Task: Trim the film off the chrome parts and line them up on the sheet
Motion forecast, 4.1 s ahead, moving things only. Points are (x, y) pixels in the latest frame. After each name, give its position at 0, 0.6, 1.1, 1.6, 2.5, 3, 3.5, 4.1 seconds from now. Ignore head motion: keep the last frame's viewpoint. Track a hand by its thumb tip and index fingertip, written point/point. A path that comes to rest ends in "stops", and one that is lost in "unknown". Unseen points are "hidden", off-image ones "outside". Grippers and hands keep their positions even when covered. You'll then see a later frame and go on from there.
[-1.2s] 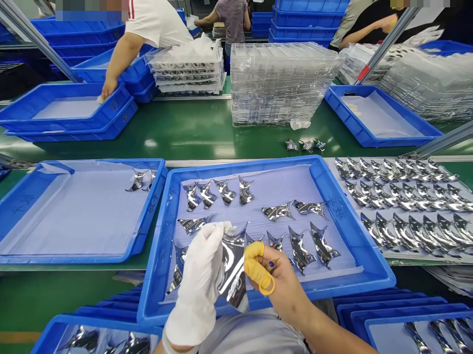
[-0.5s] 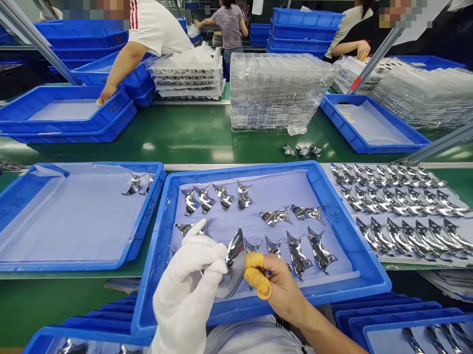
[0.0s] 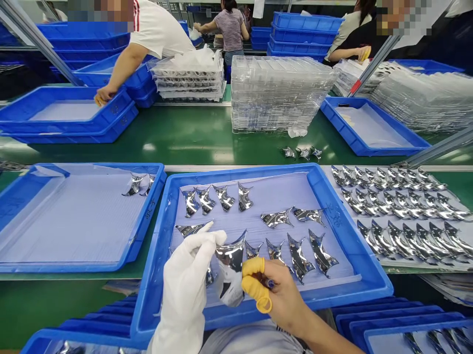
chrome curved part: (231, 264) (265, 186) (264, 195) stops
chrome curved part: (277, 218) (277, 218) (281, 219) hidden hidden (235, 267) hidden hidden
left hand: (212, 236)/(217, 237) (208, 230)/(208, 226) (213, 233)/(213, 227) (214, 240)/(225, 241) (217, 248)/(212, 232) (224, 280)/(239, 270) (219, 238)/(215, 232) (216, 237)/(213, 232)
right hand: (233, 280)/(248, 296) (261, 198)/(265, 195) (265, 218)/(262, 219) (247, 269)/(245, 254) (256, 283)/(240, 281) (244, 264)/(241, 276) (240, 284)/(246, 282) (234, 284)/(248, 283)

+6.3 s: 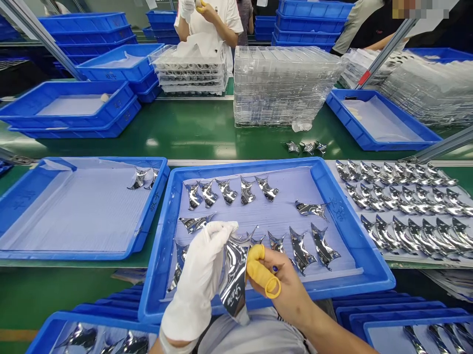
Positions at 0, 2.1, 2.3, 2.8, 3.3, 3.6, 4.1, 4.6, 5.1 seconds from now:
chrome curved part: (235, 275) (284, 185) stops
chrome curved part: (311, 208) (311, 208) (310, 203) (318, 198) (231, 244) (235, 236) (230, 244) (247, 243) (254, 242)
thin wooden trimming stick: hidden (330, 199) (334, 211) hidden hidden hidden (270, 299) hidden hidden
right hand: (241, 267)/(254, 281) (292, 190)/(296, 185) (297, 202)/(300, 197) (308, 206)/(303, 203) (251, 263)/(253, 259) (251, 257)/(249, 268) (258, 265)/(245, 263) (252, 254)/(244, 262) (243, 257)/(238, 272)

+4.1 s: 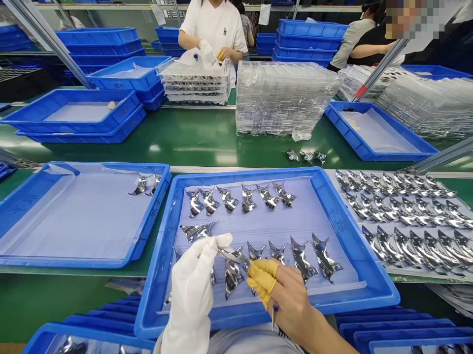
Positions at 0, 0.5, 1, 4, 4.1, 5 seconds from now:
chrome curved part: (235, 258) (248, 258) (252, 256) hidden hidden hidden
chrome curved part: (197, 231) (197, 231) (197, 231) (202, 229) (202, 230) (274, 269)
thin wooden trimming stick: (273, 315) hidden hidden hidden hidden (316, 306)
left hand: (215, 242)/(222, 239) (230, 265)/(233, 249) (234, 271)/(239, 250) (214, 227)/(206, 227) (218, 225)/(210, 225) (253, 229)/(260, 230)
right hand: (260, 278)/(246, 276) (254, 266)/(246, 274) (245, 269)/(240, 285) unknown

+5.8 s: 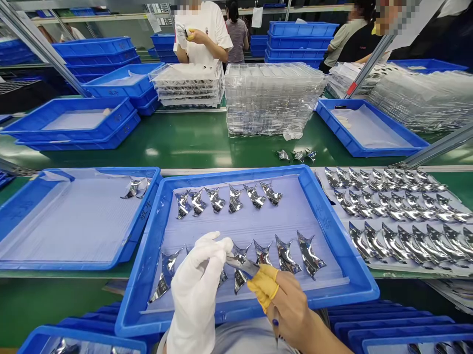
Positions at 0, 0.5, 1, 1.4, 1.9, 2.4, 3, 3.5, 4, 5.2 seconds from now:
chrome curved part: (241, 265) (245, 270) (245, 273) (241, 282) stops
thin wooden trimming stick: (276, 332) (272, 322) hidden hidden hidden hidden hidden hidden hidden hidden
left hand: (220, 251)/(222, 246) (229, 258)/(228, 248) (225, 263)/(235, 257) (225, 261)/(233, 254) (232, 260)/(238, 256) (239, 258)/(240, 251) (234, 257)/(235, 251) (236, 256)/(238, 252) (236, 253)/(240, 250) (237, 256)/(241, 251)
right hand: (267, 288)/(245, 286) (260, 288)/(237, 280) (267, 281)/(245, 265) (257, 293)/(235, 291) (256, 283)/(235, 275) (255, 273)/(246, 299) (257, 281)/(235, 270) (255, 275)/(236, 267) (257, 277)/(233, 266) (262, 278)/(234, 283)

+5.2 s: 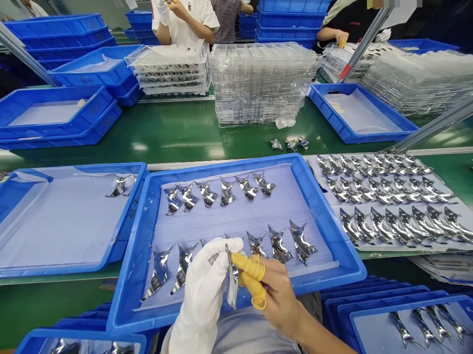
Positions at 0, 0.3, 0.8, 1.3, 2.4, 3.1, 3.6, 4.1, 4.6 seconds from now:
chrome curved part: (232, 276) (233, 277) (241, 274) (242, 272) (236, 280) (238, 285) (237, 285) (238, 286) (234, 265)
left hand: (225, 251)/(230, 245) (227, 252)/(231, 244) (223, 256)/(227, 243) (226, 261)/(235, 251) (217, 269)/(225, 258) (217, 275)/(225, 263) (215, 272)/(220, 265) (215, 270)/(219, 266) (217, 251)/(214, 242)
right hand: (250, 273)/(221, 279) (243, 271)/(220, 269) (246, 262)/(238, 265) (240, 260)/(249, 270) (246, 278)/(225, 271) (247, 284)/(226, 276) (250, 288)/(227, 287) (247, 286)/(224, 278) (252, 272)/(237, 261)

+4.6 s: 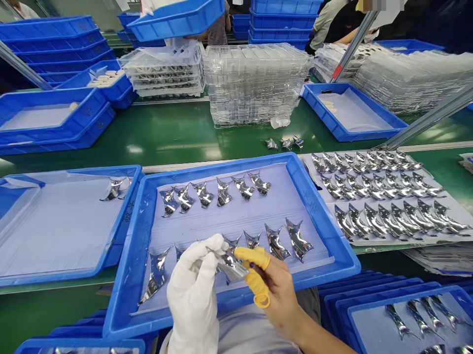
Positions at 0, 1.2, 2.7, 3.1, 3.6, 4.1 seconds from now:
chrome curved part: (229, 264) (227, 267) (229, 242) (230, 245) (235, 251) (235, 262)
left hand: (212, 250)/(209, 241) (219, 244)/(217, 253) (231, 244)/(217, 226) (209, 242)/(214, 234) (220, 243)/(218, 235) (216, 226)/(214, 223)
right hand: (247, 269)/(232, 260) (241, 267)/(249, 284) (255, 262)/(241, 256) (257, 265)/(239, 257) (245, 254)/(246, 267) (247, 255)/(250, 265)

